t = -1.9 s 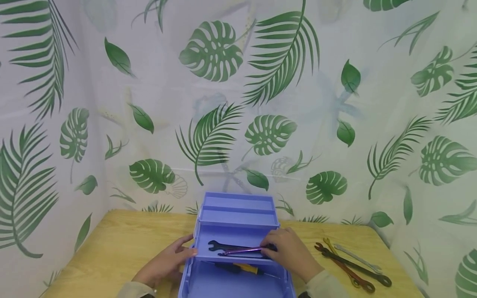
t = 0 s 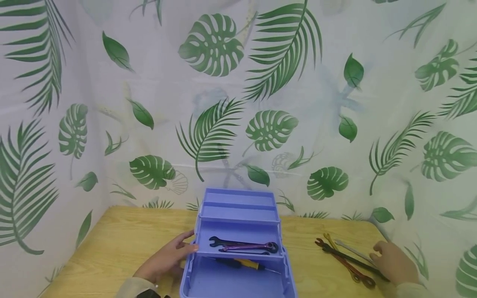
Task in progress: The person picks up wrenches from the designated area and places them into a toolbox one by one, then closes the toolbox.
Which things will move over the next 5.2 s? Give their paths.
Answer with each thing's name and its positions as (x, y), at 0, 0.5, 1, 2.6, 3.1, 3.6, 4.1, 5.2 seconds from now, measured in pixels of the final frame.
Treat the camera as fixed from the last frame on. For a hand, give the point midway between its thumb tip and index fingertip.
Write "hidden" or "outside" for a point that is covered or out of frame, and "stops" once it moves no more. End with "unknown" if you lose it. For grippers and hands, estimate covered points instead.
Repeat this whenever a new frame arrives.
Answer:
silver wrench: (357, 252) (357, 252) (357, 251) (351, 244) (343, 239) (330, 232) (320, 228) (287, 228)
right hand: (367, 244) (372, 256) (371, 256) (353, 245) (346, 238) (335, 232) (326, 229) (299, 227)

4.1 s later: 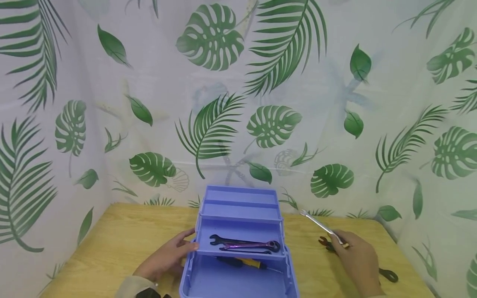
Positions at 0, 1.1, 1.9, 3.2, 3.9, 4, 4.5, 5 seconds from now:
silver wrench: (323, 228) (289, 227) (262, 241) (251, 249) stops
right hand: (330, 228) (302, 226) (276, 235) (271, 238) (297, 231) (298, 231) stops

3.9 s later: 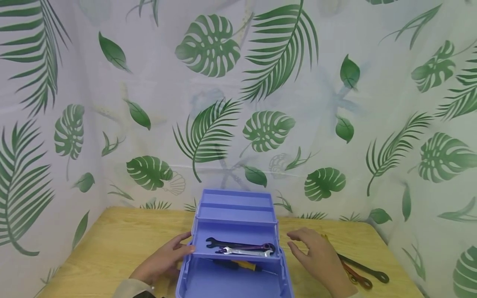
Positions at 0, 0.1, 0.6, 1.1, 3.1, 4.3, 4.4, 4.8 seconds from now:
large black wrench: (355, 264) (355, 264) (355, 264) (355, 264) (350, 263) hidden hidden (345, 247)
right hand: (291, 233) (293, 232) (295, 231) (295, 232) (354, 266) unknown

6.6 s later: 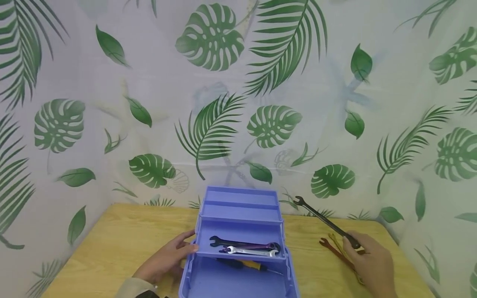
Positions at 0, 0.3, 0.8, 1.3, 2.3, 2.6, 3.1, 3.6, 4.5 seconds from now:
large black wrench: (326, 222) (314, 214) (304, 222) (275, 238) (249, 242) (248, 243) (245, 248) stops
right hand: (342, 230) (333, 222) (323, 226) (301, 237) (274, 235) (274, 236) (283, 232) (298, 227) (301, 225)

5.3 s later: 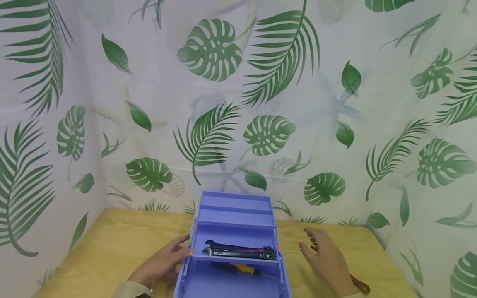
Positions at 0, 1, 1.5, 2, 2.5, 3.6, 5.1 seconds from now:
red wrench: (358, 285) hidden hidden (340, 260) (334, 249) (330, 248) (317, 236)

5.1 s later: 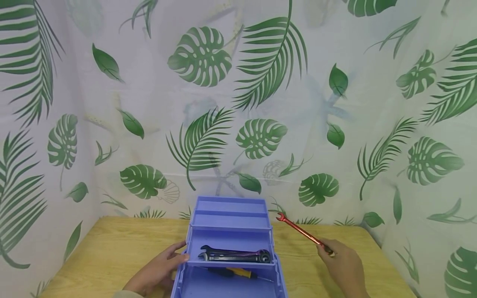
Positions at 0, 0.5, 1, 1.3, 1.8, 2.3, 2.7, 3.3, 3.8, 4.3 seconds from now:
red wrench: (305, 233) (301, 234) (300, 232) (289, 234) (261, 246) (242, 248) (236, 252) (233, 254) stops
right hand: (318, 236) (315, 235) (314, 234) (305, 236) (283, 242) (266, 242) (260, 243) (256, 244) (257, 243) (269, 240)

